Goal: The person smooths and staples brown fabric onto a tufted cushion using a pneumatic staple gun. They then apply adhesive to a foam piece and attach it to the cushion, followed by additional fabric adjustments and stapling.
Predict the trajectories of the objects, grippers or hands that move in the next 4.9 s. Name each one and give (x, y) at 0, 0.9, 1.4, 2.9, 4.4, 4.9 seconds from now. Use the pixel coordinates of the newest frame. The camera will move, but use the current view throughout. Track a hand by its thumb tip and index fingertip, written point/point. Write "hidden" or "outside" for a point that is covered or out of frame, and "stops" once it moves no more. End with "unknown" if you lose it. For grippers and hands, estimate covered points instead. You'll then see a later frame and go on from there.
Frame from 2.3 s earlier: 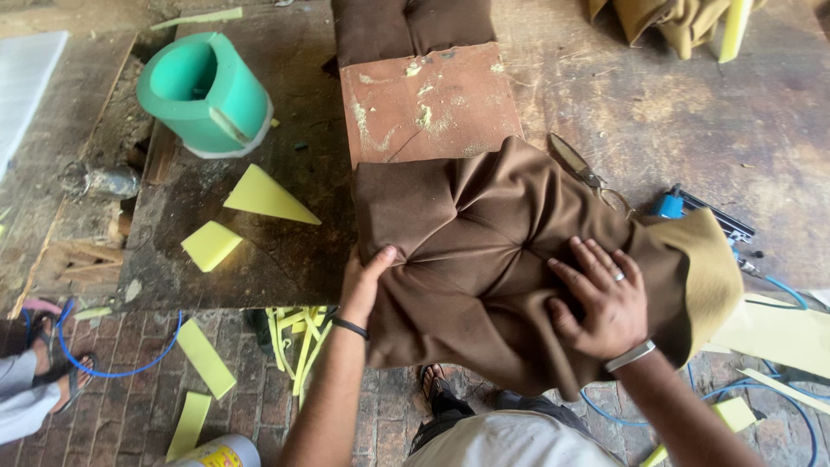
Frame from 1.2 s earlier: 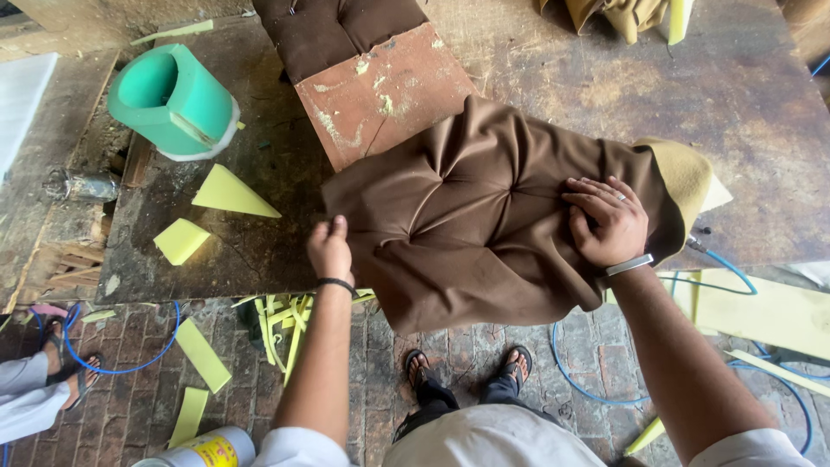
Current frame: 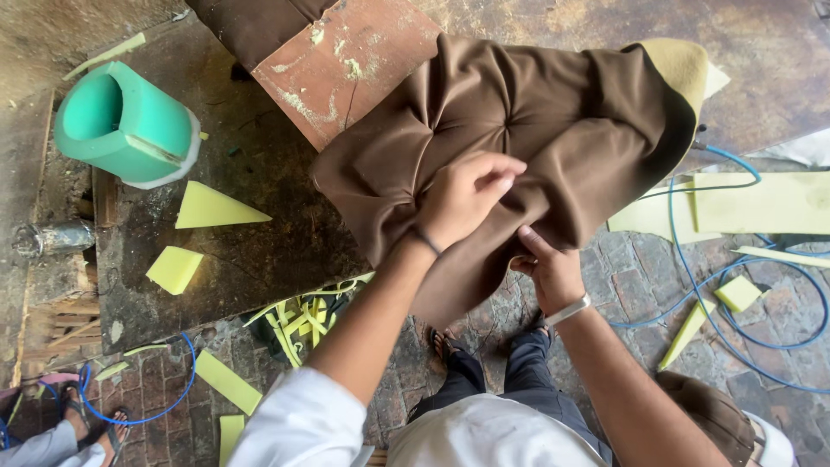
wooden panel with brown tufted fabric cushions: (434, 136) (437, 140) (431, 130) (430, 148) (430, 160) (427, 155)
left hand: (506, 181)/(515, 168) (484, 204)/(496, 193) (498, 229)/(518, 206) (505, 260)/(494, 171) (516, 266)/(526, 215) (516, 258)/(501, 182)
right hand: (524, 236)/(527, 224) (522, 240)/(520, 234) (530, 272)/(527, 265) (495, 263)/(498, 259) (522, 279)/(520, 272) (488, 263)/(488, 262)

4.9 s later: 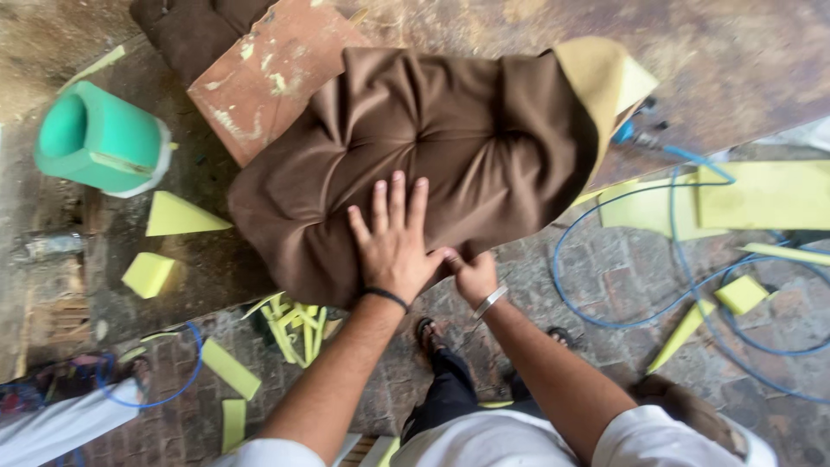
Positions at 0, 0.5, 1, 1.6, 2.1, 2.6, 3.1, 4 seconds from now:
wooden panel with brown tufted fabric cushions: (363, 149) (356, 141) (348, 135) (347, 140) (348, 135) (337, 138) (320, 130) (367, 120)
blue pneumatic staple gun: (632, 130) (639, 99) (679, 116) (461, 284) (482, 287) (414, 148) (401, 102) (500, 33)
left hand: (447, 253)/(420, 178) (434, 251)/(407, 177) (431, 244)/(400, 174) (431, 237)/(401, 163) (429, 238)/(402, 166) (428, 233)/(412, 178) (396, 249)/(402, 216) (188, 110)/(145, 103)
right hand: (445, 253)/(448, 252) (590, 139)/(591, 123) (656, 152)/(678, 138) (455, 295)/(466, 281) (485, 301)/(487, 280) (436, 199)/(425, 127) (422, 151)/(403, 109) (431, 185)/(440, 152)

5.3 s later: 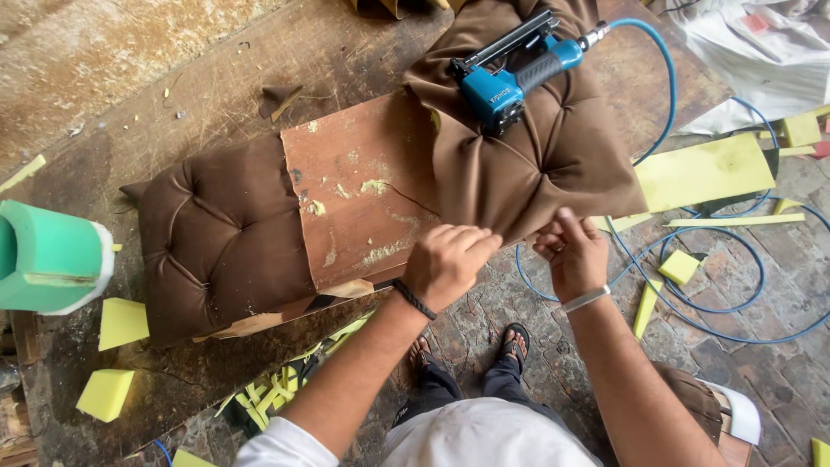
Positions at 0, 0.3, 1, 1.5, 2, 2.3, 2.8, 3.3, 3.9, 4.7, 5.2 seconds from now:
blue pneumatic staple gun: (512, 75) (512, 75) (512, 75) (512, 75) (512, 75) (512, 75) (512, 75) (512, 75) (492, 74) (539, 288) (520, 277)
left hand: (478, 241)/(490, 239) (526, 186)/(538, 176) (529, 181)/(542, 173) (528, 178)/(532, 172) (528, 210)/(547, 192) (534, 208)/(541, 203) (546, 196)/(543, 151) (533, 227)/(550, 164) (529, 206)/(542, 161) (518, 211)/(541, 170) (516, 207)/(539, 169)
right hand: (566, 215)/(566, 222) (563, 229)/(572, 238) (548, 201)/(543, 190) (541, 206)/(534, 195) (531, 228)/(534, 228) (567, 221)/(527, 226) (537, 240)/(533, 249) (525, 225)/(516, 232) (499, 110)/(478, 61) (552, 278)/(529, 275) (531, 265)/(531, 293)

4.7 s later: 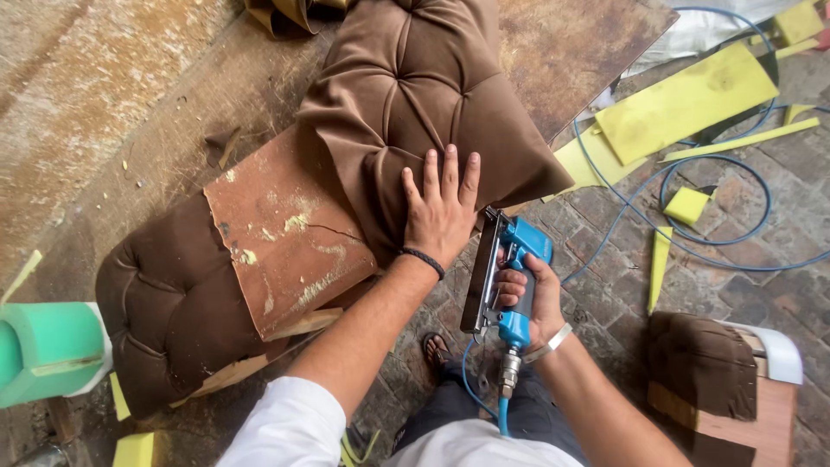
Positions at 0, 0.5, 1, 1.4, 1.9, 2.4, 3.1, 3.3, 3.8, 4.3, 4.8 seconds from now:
wooden panel with brown tufted fabric cushions: (357, 195) (351, 193) (346, 176) (346, 148) (348, 143) (349, 145) (351, 139) (342, 144) (365, 140) (364, 146) (352, 140)
blue pneumatic staple gun: (514, 272) (495, 265) (556, 256) (580, 189) (573, 225) (541, 226) (574, 257) (581, 249) (531, 239) (532, 238) (582, 214)
left hand: (468, 200)/(473, 154) (464, 197)/(472, 154) (512, 148)/(505, 99) (521, 158)/(531, 108) (530, 163)/(525, 149) (543, 163)/(527, 153) (528, 175)/(523, 172) (510, 181)/(509, 182) (508, 189)/(514, 178) (488, 160)/(501, 147) (486, 138)/(490, 113)
right hand: (528, 257)/(505, 260) (507, 248)/(513, 277) (574, 242)/(555, 255) (552, 178)/(556, 181) (543, 228)/(550, 232) (521, 242)/(524, 224) (555, 257)/(561, 265) (564, 248)/(564, 249) (520, 243)/(511, 234) (517, 241)/(509, 228) (561, 219)/(572, 217)

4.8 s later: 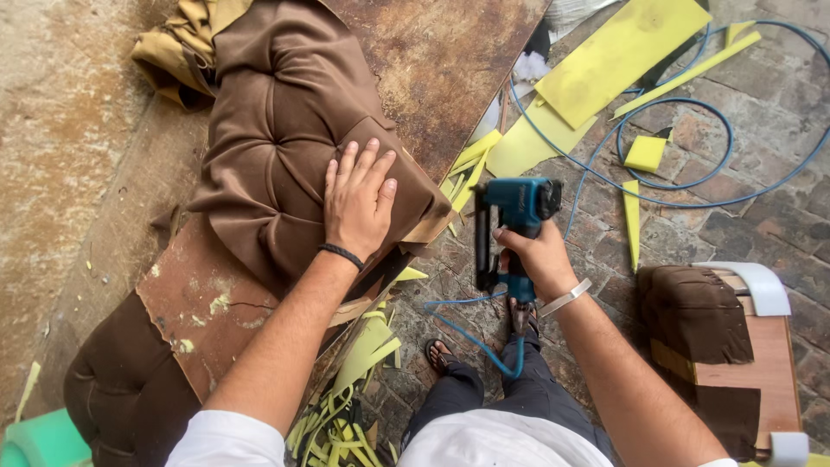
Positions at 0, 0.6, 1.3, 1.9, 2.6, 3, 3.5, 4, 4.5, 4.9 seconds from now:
wooden panel with brown tufted fabric cushions: (253, 233) (255, 240) (248, 268) (255, 279) (252, 287) (256, 285) (257, 277) (271, 289) (237, 309) (242, 291)
blue pneumatic staple gun: (514, 231) (504, 184) (490, 210) (479, 123) (264, 148) (273, 135) (268, 128) (281, 120) (295, 130) (295, 130)
left hand: (394, 183)/(393, 155) (402, 182)/(378, 146) (354, 201)/(334, 181) (359, 200)/(343, 183) (330, 215)/(326, 204) (327, 229)/(314, 217) (306, 241)/(283, 231) (315, 243)/(305, 255) (301, 244)/(296, 259) (306, 252)/(298, 268)
right hand: (498, 237)/(511, 230) (492, 191)/(498, 197) (493, 216)/(497, 219) (476, 139)/(479, 136) (304, 174)/(254, 167) (313, 165)/(268, 154) (301, 161)/(257, 143) (311, 148)/(265, 134) (306, 211)/(287, 203) (309, 235)/(301, 226)

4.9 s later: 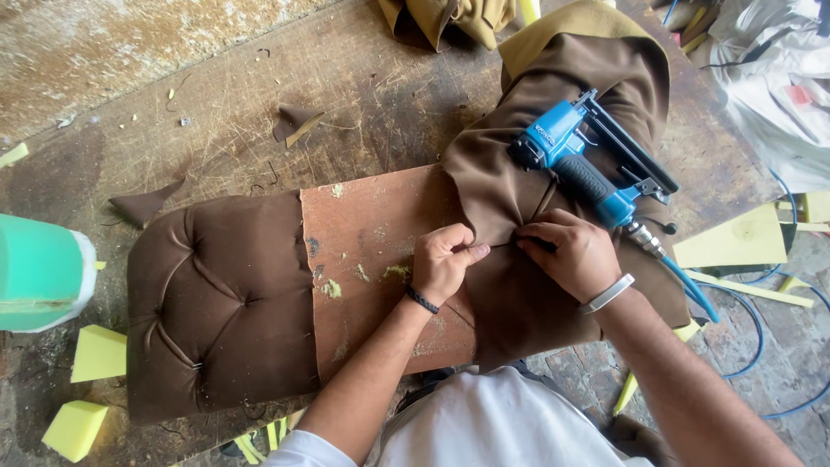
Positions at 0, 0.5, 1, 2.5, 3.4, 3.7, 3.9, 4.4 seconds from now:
wooden panel with brown tufted fabric cushions: (454, 253) (453, 245) (452, 235) (458, 235) (447, 249) stops
blue pneumatic staple gun: (586, 158) (586, 158) (586, 158) (586, 158) (544, 232) (528, 220) (524, 219) (586, 161)
left hand: (486, 246)/(463, 251) (492, 245)/(486, 218) (480, 233)/(483, 228) (456, 242)/(472, 233) (458, 244)/(471, 233) (461, 241)/(466, 238) (460, 241)/(465, 240) (454, 237)/(459, 239)
right hand: (521, 243)/(521, 230) (506, 249)/(511, 238) (507, 254)/(500, 233) (557, 228)/(567, 205) (543, 258)/(559, 239) (532, 244)/(542, 233) (530, 243)/(544, 232) (580, 198)/(599, 158)

